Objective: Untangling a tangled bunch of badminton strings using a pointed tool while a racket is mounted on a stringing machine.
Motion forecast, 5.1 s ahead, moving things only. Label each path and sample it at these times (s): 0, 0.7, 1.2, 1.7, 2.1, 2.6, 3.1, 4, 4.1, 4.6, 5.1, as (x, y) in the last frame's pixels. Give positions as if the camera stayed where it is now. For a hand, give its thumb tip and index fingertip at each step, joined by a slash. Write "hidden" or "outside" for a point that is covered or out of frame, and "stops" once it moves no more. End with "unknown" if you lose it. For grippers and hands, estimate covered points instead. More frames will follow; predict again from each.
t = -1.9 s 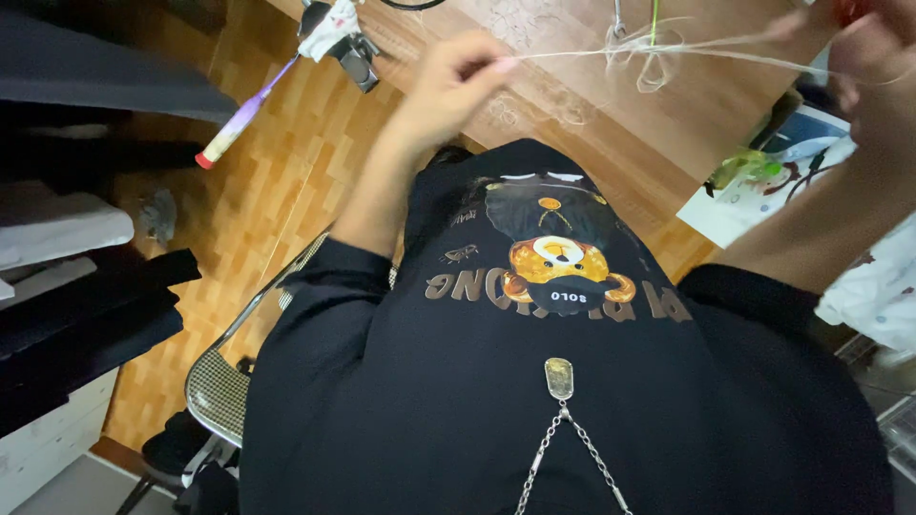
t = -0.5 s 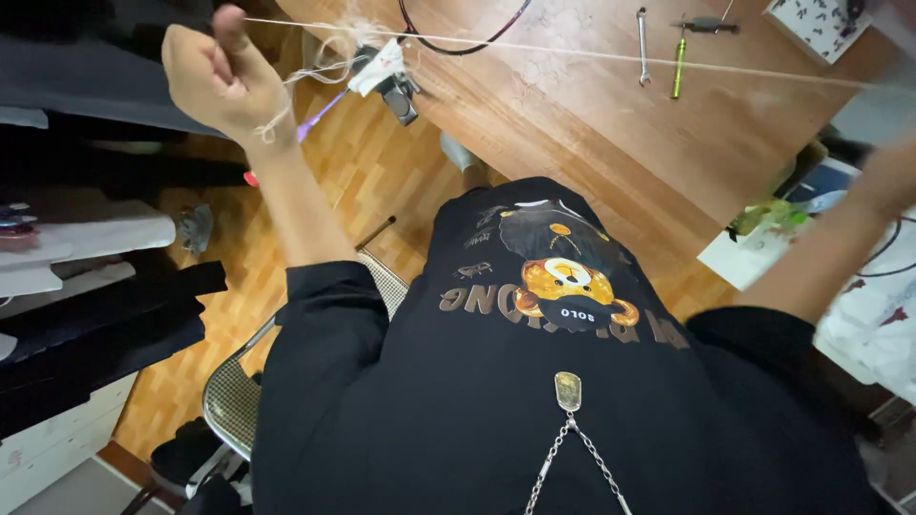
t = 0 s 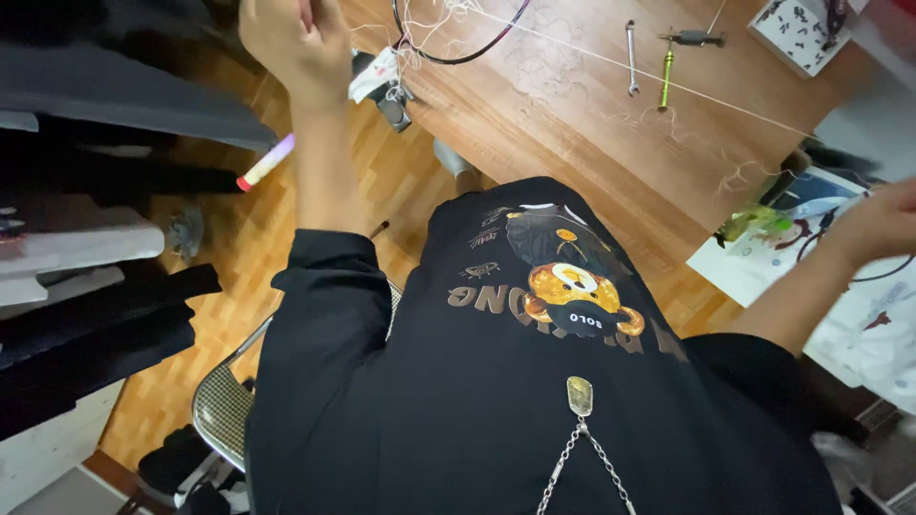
tangled white badminton string: (451, 14) (550, 25) (534, 66) (566, 83) (571, 89) (595, 83) (610, 98) (591, 74) (592, 76) (608, 96) (621, 109)
red-handled awl: hidden (704, 101) (595, 66) (655, 130) (685, 130) (722, 110) (730, 134) (726, 88) (657, 126) (672, 92) (733, 105)
left hand: outside/(305, 16) outside/(481, 7) (419, 9)/(423, 28) (439, 27)/(443, 72) (450, 50)/(441, 91) (471, 48)/(472, 56) (613, 129)/(616, 60) (555, 97)/(574, 77) (554, 96)/(576, 76) (579, 118)/(589, 98) (570, 121)/(563, 119)

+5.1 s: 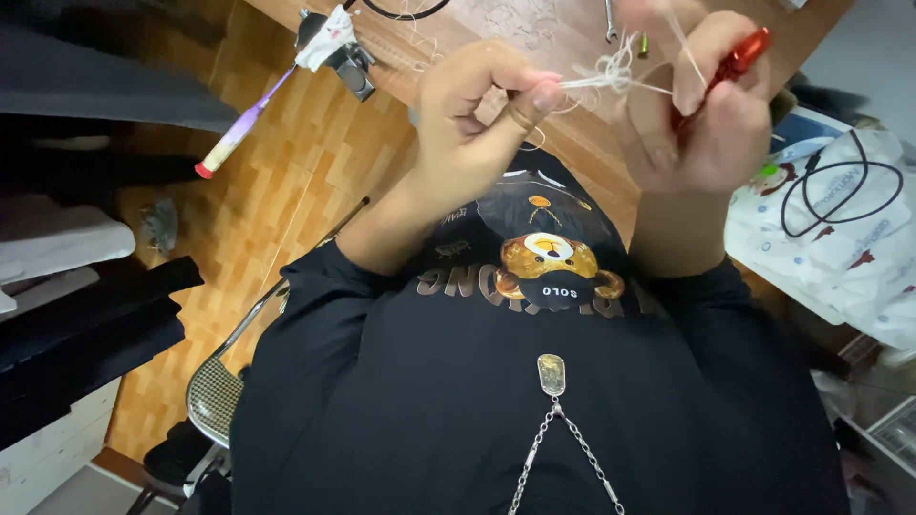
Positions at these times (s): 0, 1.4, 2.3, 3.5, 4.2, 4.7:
tangled white badminton string: (613, 74) (585, 46) (547, 18) hidden (455, 23) (522, 19)
red-handled awl: (739, 60) (773, 16) (775, 33) (645, 97) (577, 17) (686, 13)
left hand: (556, 93)/(549, 91) (490, 57)/(486, 59) (407, 48)/(386, 75) (421, 1)/(412, 34) (385, 24)/(363, 62) (355, 22)/(340, 55)
right hand: (729, 88)/(690, 97) outside outside (595, 76)/(590, 70) outside outside/(703, 12)

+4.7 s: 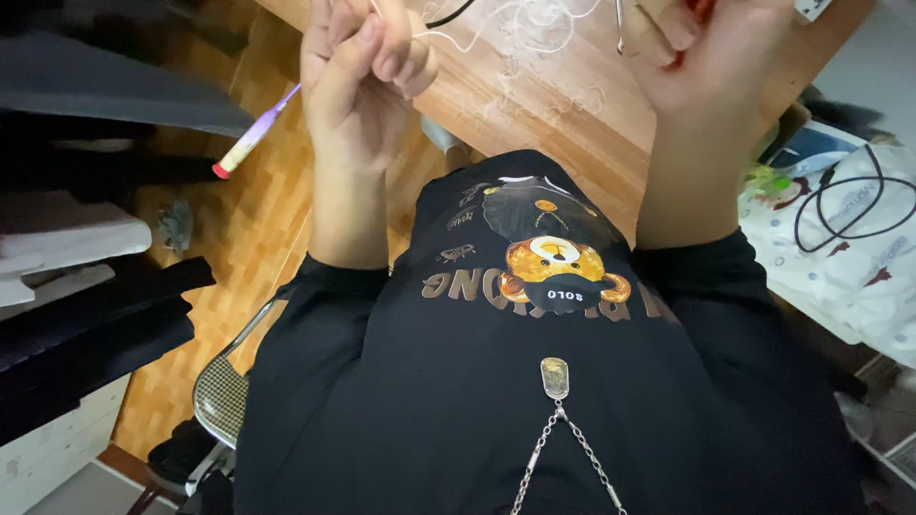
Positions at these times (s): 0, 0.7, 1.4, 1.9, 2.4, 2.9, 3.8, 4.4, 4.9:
tangled white badminton string: (530, 21) (485, 27) (450, 31) (477, 51) (541, 59) (593, 60) (668, 84) (660, 70) (651, 68)
red-handled awl: (694, 17) (773, 7) outside outside outside (890, 47) (742, 75) (754, 63) (734, 90)
left hand: (366, 24)/(351, 57) (400, 29)/outside (389, 33)/(389, 65) (358, 58)/(340, 89) (516, 22)/outside (584, 71)/(587, 71) (647, 98)/(666, 82) (648, 89)/(665, 65) (638, 87)/(648, 69)
right hand: outside/(712, 15) outside outside outside outside (877, 4)/outside (709, 78)/(708, 102) (693, 59)/(680, 55) (670, 97)/(698, 48)

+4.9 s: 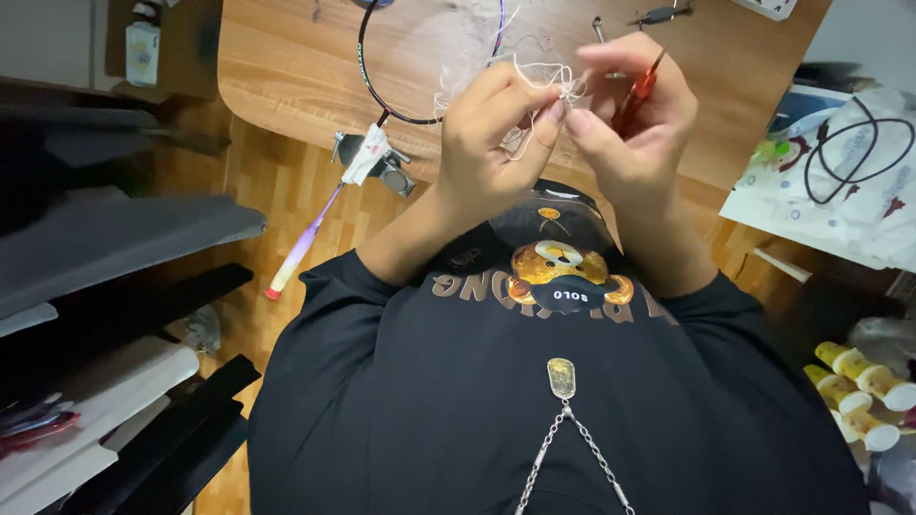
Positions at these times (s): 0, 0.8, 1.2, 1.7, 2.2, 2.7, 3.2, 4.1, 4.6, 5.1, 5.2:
tangled white badminton string: (564, 89) (584, 122) (568, 130) (563, 124) (540, 124) (537, 139) (525, 163) (530, 162) (538, 163) (540, 150) (537, 139)
red-handled awl: (641, 89) (631, 74) (633, 84) (707, 37) (754, 57) (796, 75) (834, 92) (784, 66) (720, 70) (646, 74) (700, 66)
left hand: (558, 106)/(561, 89) (567, 131)/(574, 122) (552, 138)/(560, 136) (547, 133)/(549, 132) (528, 133)/(528, 135) (520, 144)/(523, 142) (502, 165)/(515, 150) (507, 167)/(514, 157) (521, 172)/(527, 161) (524, 163)/(527, 154) (525, 155)/(525, 147)
right hand: (589, 108)/(598, 63) (639, 95)/(622, 113) (651, 112)/(635, 123) (648, 50)/(664, 65) (687, 7)/(677, 46) outside/(753, 31) (871, 93)/(808, 99) (804, 26)/(781, 93) (745, 17)/(729, 83) (634, 92)/(629, 68) (640, 95)/(647, 79)

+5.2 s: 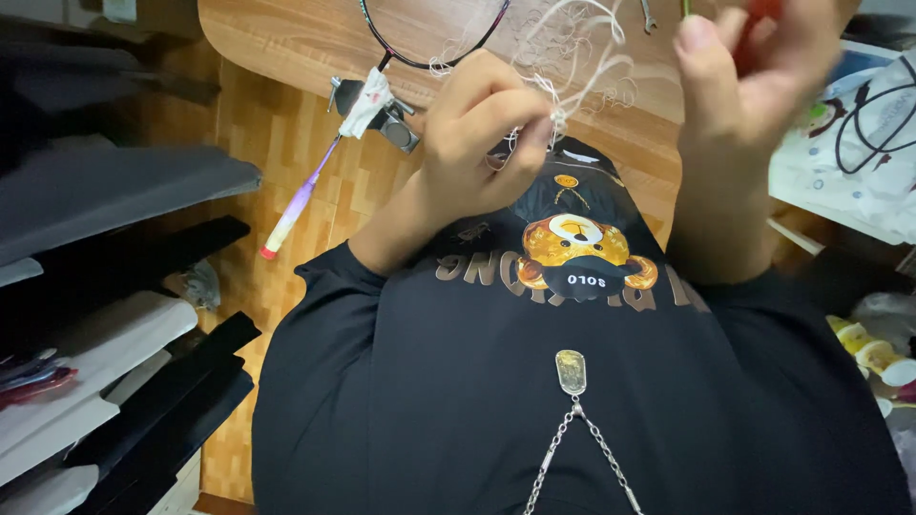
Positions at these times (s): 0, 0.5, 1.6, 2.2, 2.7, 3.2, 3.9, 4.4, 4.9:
tangled white badminton string: (558, 103) (564, 71) (557, 52) (559, 50) (555, 45) (548, 46) (543, 55) (561, 55) (576, 54)
red-handled awl: (759, 14) (737, 205) (600, 69) (609, 48) (610, 45) (597, 39) (588, 32) (703, 46) (710, 24)
left hand: (543, 121)/(544, 113) (553, 93)/(547, 86) (559, 91)/(556, 76) (553, 70)/(555, 69) (550, 65)/(552, 59) (544, 61)/(542, 53) (547, 61)/(544, 58) (531, 42)/(527, 40) (537, 51)/(551, 47)
right hand: (681, 50)/(691, 30) (668, 127)/(720, 105) (582, 67)/(592, 70) (575, 61)/(581, 63) (579, 58)/(581, 60) (560, 64)/(571, 56) (592, 55)/(586, 68) (672, 107)/(676, 110) (677, 67)/(674, 67)

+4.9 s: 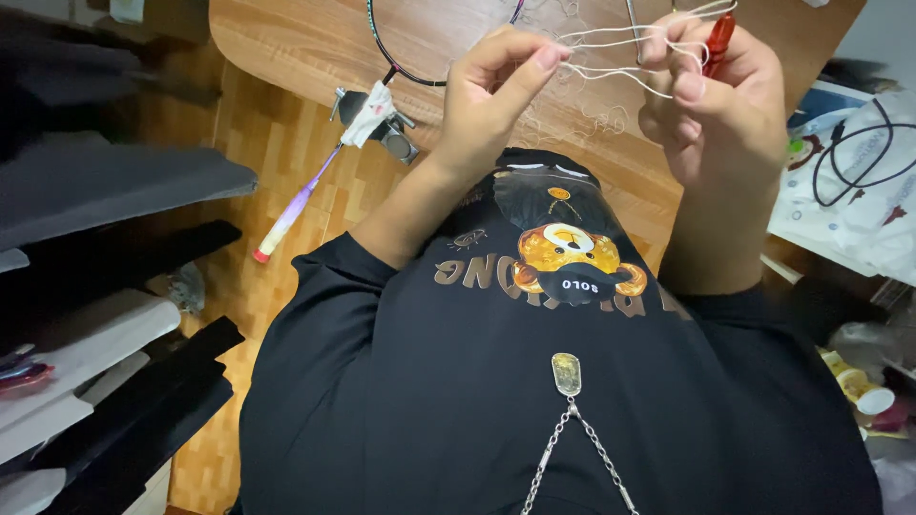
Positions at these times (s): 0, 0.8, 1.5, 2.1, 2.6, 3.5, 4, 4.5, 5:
tangled white badminton string: (587, 66) (515, 60) (511, 52) (557, 82) (563, 75) (562, 67) (559, 76) (555, 86) (553, 88)
red-handled awl: (717, 43) (590, 86) (838, 25) hidden hidden (618, 126) (604, 116) (603, 125) (611, 135)
left hand: (548, 62)/(562, 59) (480, 42)/(487, 59) (488, 44)/(493, 7) (543, 79)/(559, 60) (548, 86)/(566, 74) (544, 85)/(566, 79) (546, 96)/(558, 84) (548, 106)/(556, 108) (538, 106)/(563, 74)
right hand: (686, 81)/(681, 82) (566, 99)/(565, 103) (800, 41)/(802, 23) outside/(895, 90) outside (629, 143)/(628, 107) (613, 121)/(608, 102) (615, 129)/(608, 106) (618, 140)/(610, 108)

